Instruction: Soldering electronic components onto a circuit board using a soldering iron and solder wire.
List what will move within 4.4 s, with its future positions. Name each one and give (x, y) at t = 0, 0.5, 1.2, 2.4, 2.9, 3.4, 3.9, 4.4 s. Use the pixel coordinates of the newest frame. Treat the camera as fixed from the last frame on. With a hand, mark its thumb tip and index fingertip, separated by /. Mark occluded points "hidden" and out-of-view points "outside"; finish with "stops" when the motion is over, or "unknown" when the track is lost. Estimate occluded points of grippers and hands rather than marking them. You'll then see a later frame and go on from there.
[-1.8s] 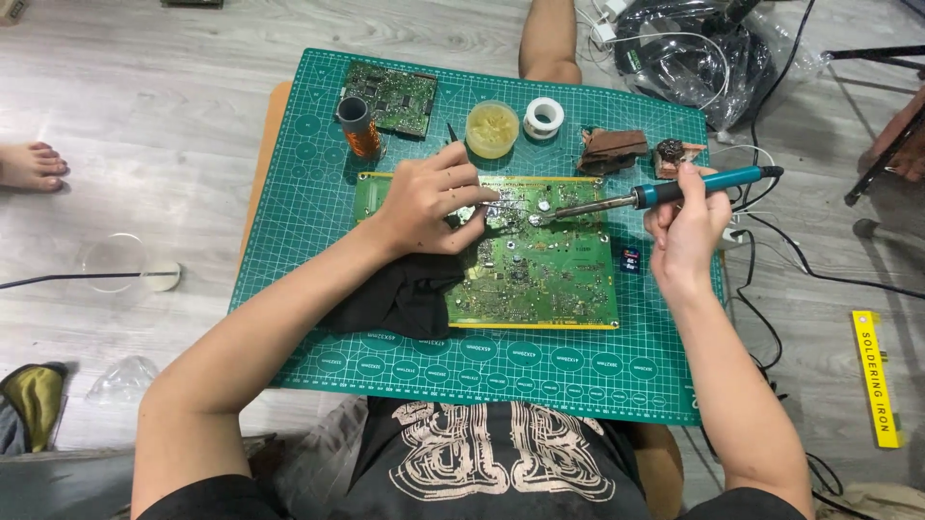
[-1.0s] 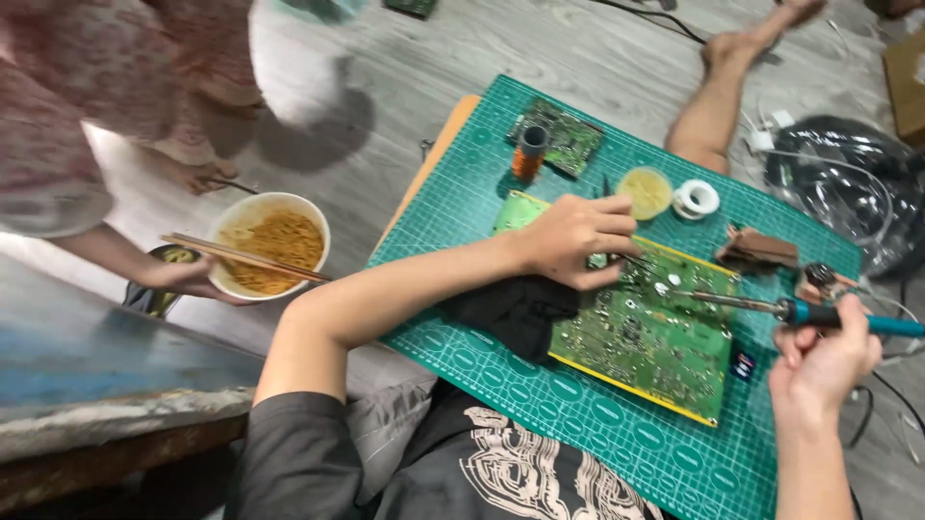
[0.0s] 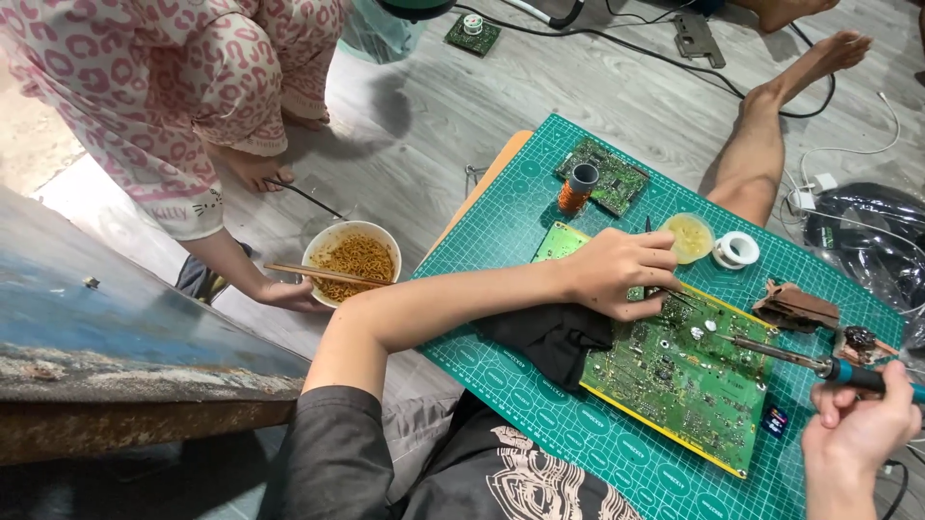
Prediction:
black tweezers: (659, 287) (659, 287) (658, 288) (664, 306) (664, 307) (661, 307) (662, 305) (659, 312)
left hand: (660, 294)/(673, 288) (660, 292)/(673, 287) (658, 293)/(673, 286) (667, 306)/(671, 308) (663, 307)/(668, 309) (662, 305)/(668, 310) (662, 304)/(670, 307) (656, 316)/(662, 316)
right hand: (900, 369)/(877, 381) (905, 373)/(884, 376) (910, 373)/(885, 373) (900, 369)/(880, 377) (893, 369)/(871, 372) (902, 373)/(881, 376) (914, 380)/(895, 380) (919, 381)/(901, 381)

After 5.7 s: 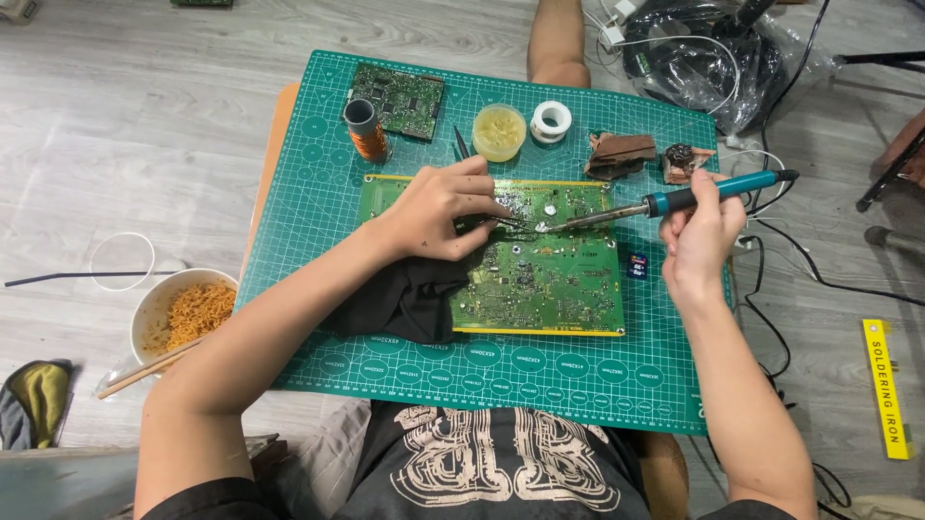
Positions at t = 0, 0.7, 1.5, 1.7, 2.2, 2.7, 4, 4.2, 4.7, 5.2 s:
black tweezers: (494, 218) (495, 218) (494, 218) (497, 216) (501, 218) (501, 213) (504, 209) stops
small silver capacitor: (541, 227) (541, 227) (541, 227) (541, 227) (541, 227) (541, 227) (548, 217) stops
left hand: (494, 222)/(501, 219) (494, 220)/(502, 219) (493, 217)/(500, 217) (493, 216)/(497, 214) (493, 218)/(497, 217) (495, 217)/(499, 212) (493, 213)/(503, 211) (494, 211)/(505, 207) stops

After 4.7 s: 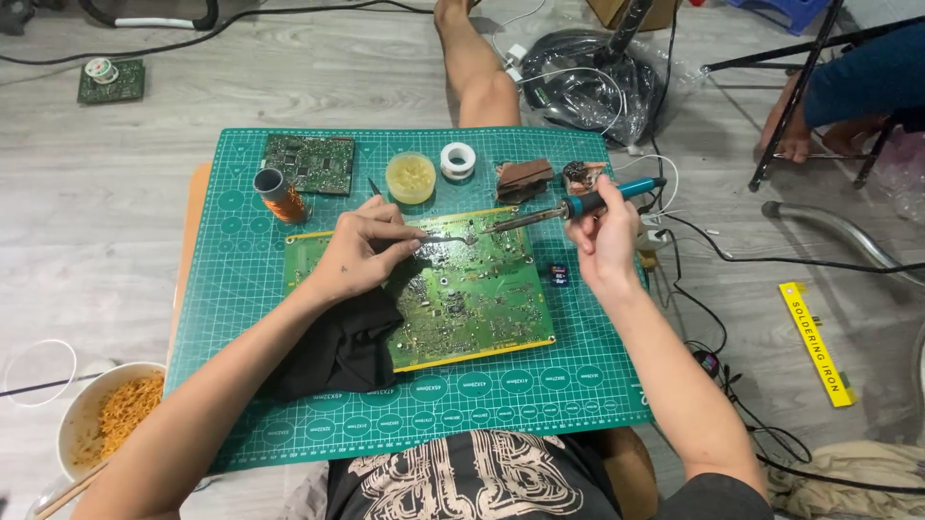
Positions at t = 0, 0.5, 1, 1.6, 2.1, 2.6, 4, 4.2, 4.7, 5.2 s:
teal soldering iron: (582, 205) (576, 207) (575, 204) (571, 209) (565, 216) (559, 215) (561, 212) (561, 212) (567, 212) (575, 208)
small silver capacitor: (470, 240) (467, 243) (465, 241) (467, 244) (469, 263) (468, 264) (468, 253) (468, 254) (465, 250) (462, 234)
right hand: (605, 176)/(596, 197) (608, 180)/(591, 192) (606, 178)/(589, 193) (597, 181)/(583, 197) (585, 181)/(575, 202) (579, 185)/(569, 202) (582, 182)/(571, 201) (581, 182)/(571, 200) (590, 181)/(578, 200) (602, 179)/(588, 199)

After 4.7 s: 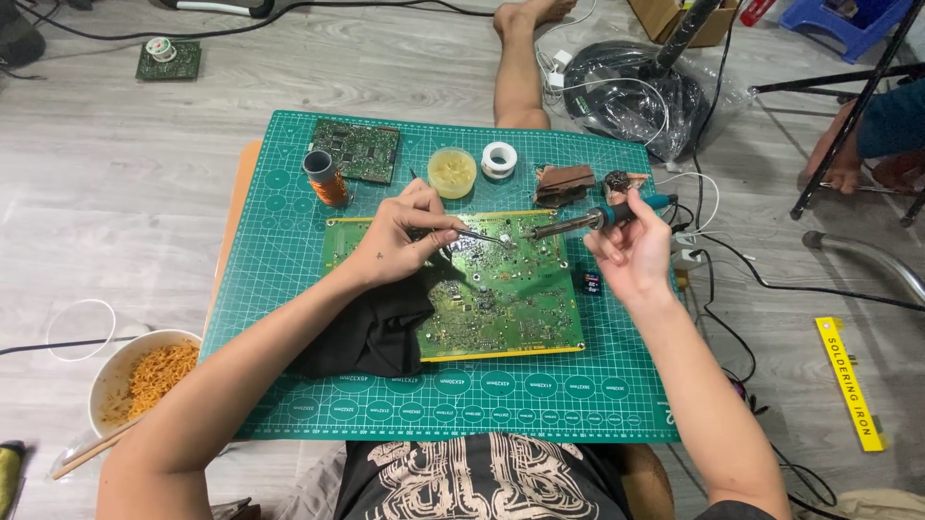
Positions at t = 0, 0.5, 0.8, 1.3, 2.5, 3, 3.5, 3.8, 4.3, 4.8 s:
teal soldering iron: (610, 217) (618, 213) stops
left hand: (458, 234)/(468, 228) (456, 230)/(464, 222) (454, 233)/(462, 224) (460, 245)/(468, 242) (459, 244)/(467, 237) (463, 246)/(471, 240) (462, 240)/(469, 236) (459, 239)/(464, 235) (463, 226)/(455, 243) (454, 222)/(453, 233)
right hand: (638, 186)/(623, 205) (650, 186)/(633, 205) (651, 187)/(634, 206) (654, 186)/(637, 204) (657, 186)/(639, 201) stops

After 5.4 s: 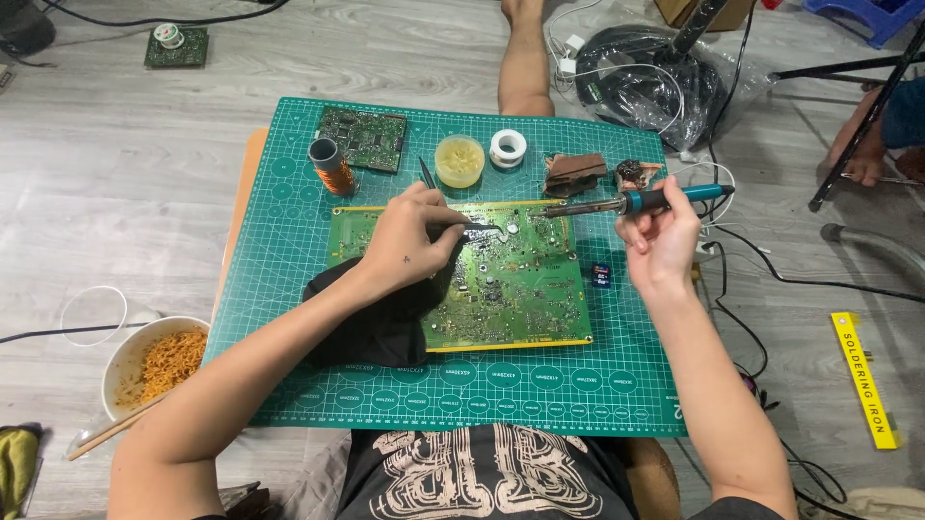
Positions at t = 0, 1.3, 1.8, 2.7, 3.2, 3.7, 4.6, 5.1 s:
teal soldering iron: (640, 201) (642, 199) (631, 205) (618, 207) (622, 205) (625, 210) (626, 205) (617, 210)
left hand: (458, 227)/(464, 223) (455, 241)/(456, 242) (456, 232)/(465, 230) stops
right hand: (679, 175)/(660, 190) (682, 175)/(661, 187) (668, 173)/(648, 185) (651, 176)/(636, 189) (657, 172)/(638, 189) (658, 178)/(641, 199) (660, 173)/(642, 192) (648, 178)/(632, 198)

